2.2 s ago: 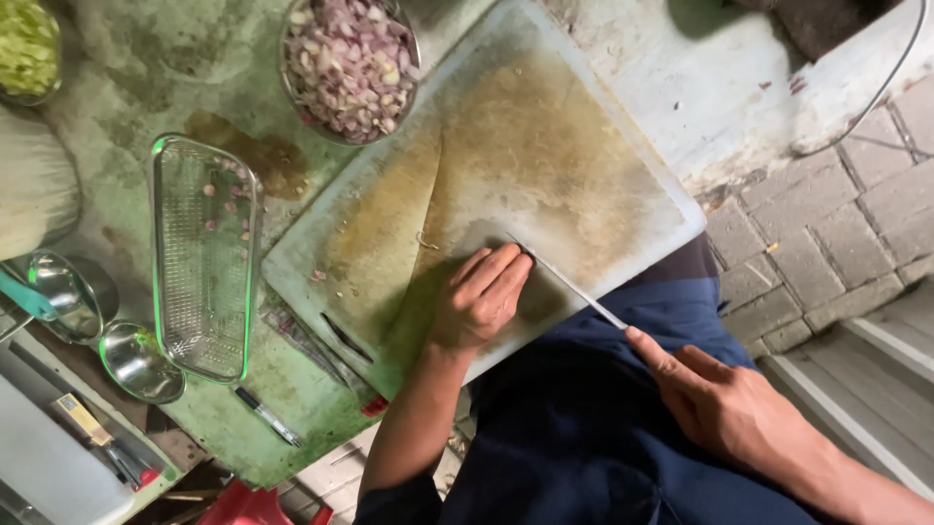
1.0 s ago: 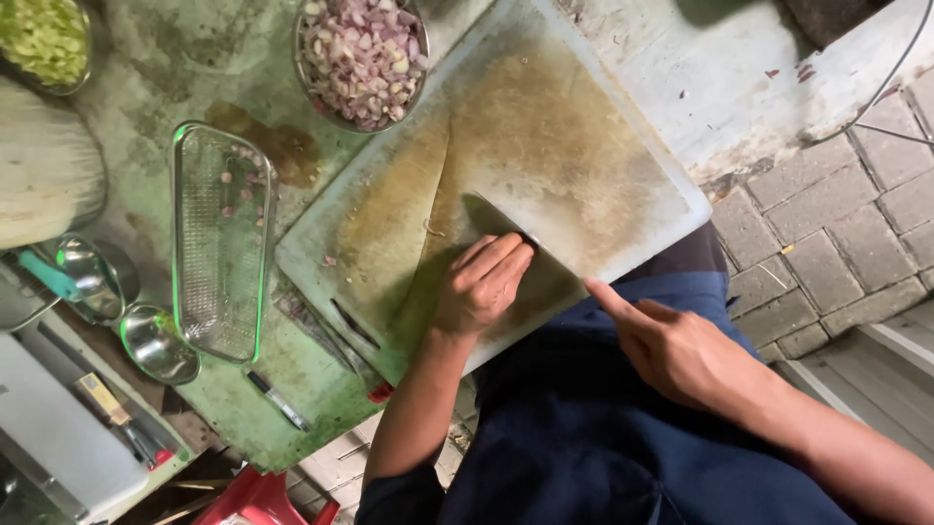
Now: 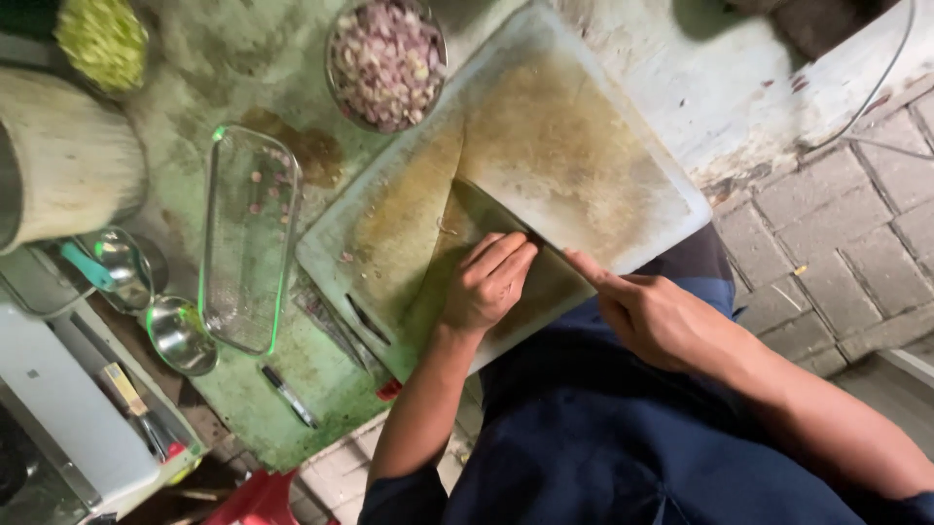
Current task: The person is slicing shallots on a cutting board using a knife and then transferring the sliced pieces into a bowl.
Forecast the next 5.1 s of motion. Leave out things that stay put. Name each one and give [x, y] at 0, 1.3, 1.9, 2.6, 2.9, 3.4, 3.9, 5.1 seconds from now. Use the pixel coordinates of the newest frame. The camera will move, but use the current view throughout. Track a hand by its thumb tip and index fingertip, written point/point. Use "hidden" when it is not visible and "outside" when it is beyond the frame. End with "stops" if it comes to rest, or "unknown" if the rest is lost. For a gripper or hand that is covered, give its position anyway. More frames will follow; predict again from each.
chef's knife with black handle: [552, 246] [576, 272] [543, 247] [574, 275] [551, 240] [574, 267] [751, 300] [574, 289]
small peeled shallot: [533, 241] [528, 246] [522, 244] [523, 245] [529, 249] [537, 253] [545, 257] [525, 257]
left hand: [536, 245]/[540, 246] [522, 246]/[525, 252] [520, 246]/[523, 250] [517, 241]/[521, 251] [524, 253]/[530, 259] [604, 323]/[615, 257] [540, 306]/[526, 234] [530, 272]/[519, 236]
right hand: [606, 302]/[571, 250] [631, 328]/[594, 269] [599, 296]/[560, 246] [634, 326]/[591, 272] [601, 298]/[566, 242] [626, 320]/[602, 284] [825, 363]/[790, 315] [616, 318]/[585, 290]

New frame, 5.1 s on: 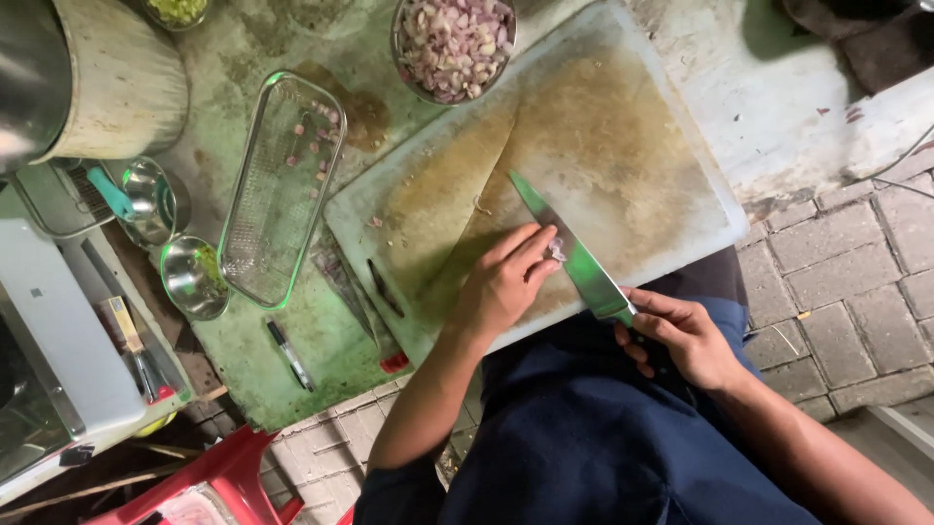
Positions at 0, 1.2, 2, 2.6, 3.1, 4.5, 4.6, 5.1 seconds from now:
chef's knife with black handle: [598, 289] [515, 178] [652, 188] [645, 161] [645, 164] [617, 282] [609, 268] [623, 293]
left hand: [557, 265]/[554, 228] [469, 111]/[469, 94] [426, 43]/[436, 35] [298, 163]/[295, 159] [310, 152]/[310, 147] [558, 215]/[559, 224] stops
right hand: [636, 323]/[609, 292] [533, 201]/[506, 198] [676, 224]/[651, 180] [669, 210]/[653, 161] [662, 209]/[645, 176] [663, 359]/[642, 298] [659, 341]/[632, 277] [673, 372]/[652, 314]

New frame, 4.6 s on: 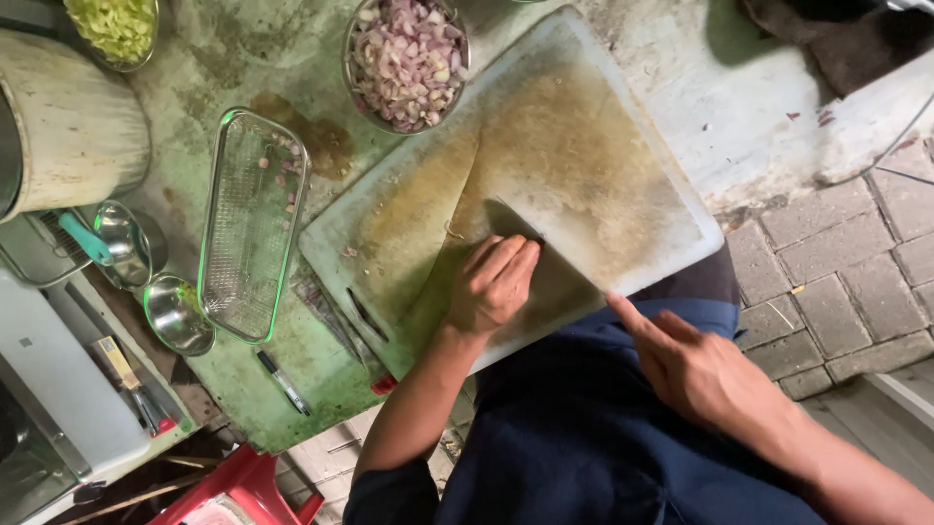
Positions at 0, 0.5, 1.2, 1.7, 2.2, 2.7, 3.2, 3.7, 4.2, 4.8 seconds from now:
chef's knife with black handle: [591, 283] [607, 307] [592, 285] [571, 269] [597, 296] [557, 252] [596, 293] [597, 296] [589, 279] [597, 297]
right hand: [646, 355]/[614, 292] [661, 385]/[637, 329] [644, 355]/[614, 296] [624, 336]/[592, 278] [658, 373]/[622, 314] [617, 312]/[577, 256] [656, 367]/[621, 308] [657, 374]/[622, 312] [649, 347]/[606, 286] [660, 363]/[618, 315]

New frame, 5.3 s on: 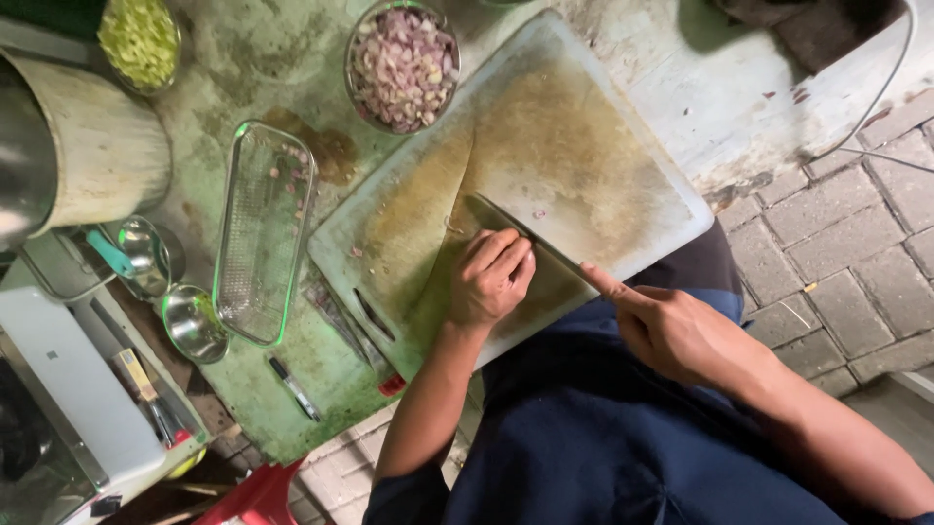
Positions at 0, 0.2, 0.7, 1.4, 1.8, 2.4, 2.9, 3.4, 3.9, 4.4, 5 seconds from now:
chef's knife with black handle: [568, 262] [602, 250] [603, 262] [684, 292] [612, 299] [531, 235] [622, 192] [592, 167] [581, 168] [650, 231] [617, 299]
left hand: [526, 242]/[531, 243] [532, 225]/[528, 233] [591, 284]/[593, 243] [525, 232]/[527, 212] [528, 230]/[547, 222] [426, 148]/[425, 130] [376, 66]/[395, 42] [298, 109]/[291, 128] [295, 187]/[298, 182] [517, 254]/[519, 255] [550, 244]/[548, 246]
right hand: [627, 318]/[587, 263] [663, 312]/[627, 266] [647, 311]/[618, 286] [736, 337]/[715, 302] [655, 332]/[630, 297] [562, 264]/[535, 230] [650, 227]/[630, 181] [621, 211]/[591, 174] [614, 209]/[593, 155] [676, 280]/[671, 212] [673, 364]/[648, 310]

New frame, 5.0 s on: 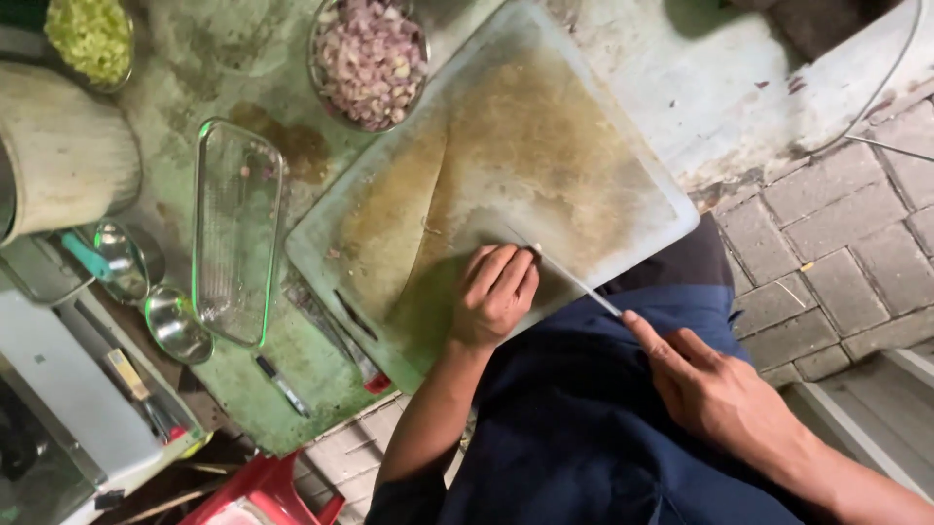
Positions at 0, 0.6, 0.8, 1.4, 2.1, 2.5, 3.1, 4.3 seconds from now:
chef's knife with black handle: [601, 302] [584, 293] [570, 277] [601, 304] [541, 256] [598, 299] [534, 233] [562, 264]
left hand: [530, 251]/[527, 253] [532, 251]/[529, 250] [527, 255]/[528, 256] [521, 255]/[523, 258] [514, 264]/[522, 265] [524, 251]/[524, 254] [510, 267]/[515, 270] [514, 253]/[511, 259]
right hand: [658, 368]/[632, 315] [640, 366]/[606, 309] [633, 352]/[588, 290] [671, 387]/[628, 327] [604, 323]/[563, 262] [669, 378]/[631, 316] [587, 297]/[554, 237] [622, 325]/[576, 261]

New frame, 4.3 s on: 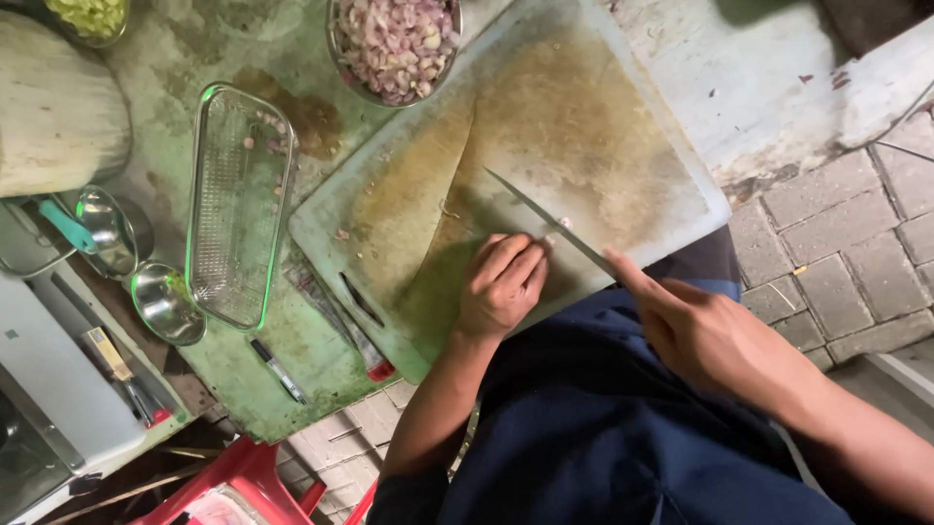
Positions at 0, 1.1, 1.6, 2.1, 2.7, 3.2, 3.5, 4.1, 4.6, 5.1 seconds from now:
chef's knife with black handle: [591, 255] [598, 253] [707, 308] [666, 308] [608, 303] [540, 237] [600, 251] [631, 241] [622, 238] [612, 257]
left hand: [544, 242]/[541, 247] [569, 281]/[557, 251] [571, 288]/[551, 222] [538, 230]/[549, 214] [535, 252]/[542, 241] [416, 121]/[414, 106] [374, 37]/[387, 24] [246, 104]/[256, 113] [256, 139]/[270, 131] [508, 245]/[517, 261]
right hand: [651, 321]/[607, 252] [651, 302]/[634, 255] [763, 354]/[740, 326] [709, 343]/[677, 312] [654, 338]/[621, 313] [569, 271]/[549, 236] [627, 282]/[603, 260] [664, 280]/[640, 232] [651, 273]/[634, 227] [660, 323]/[637, 264]

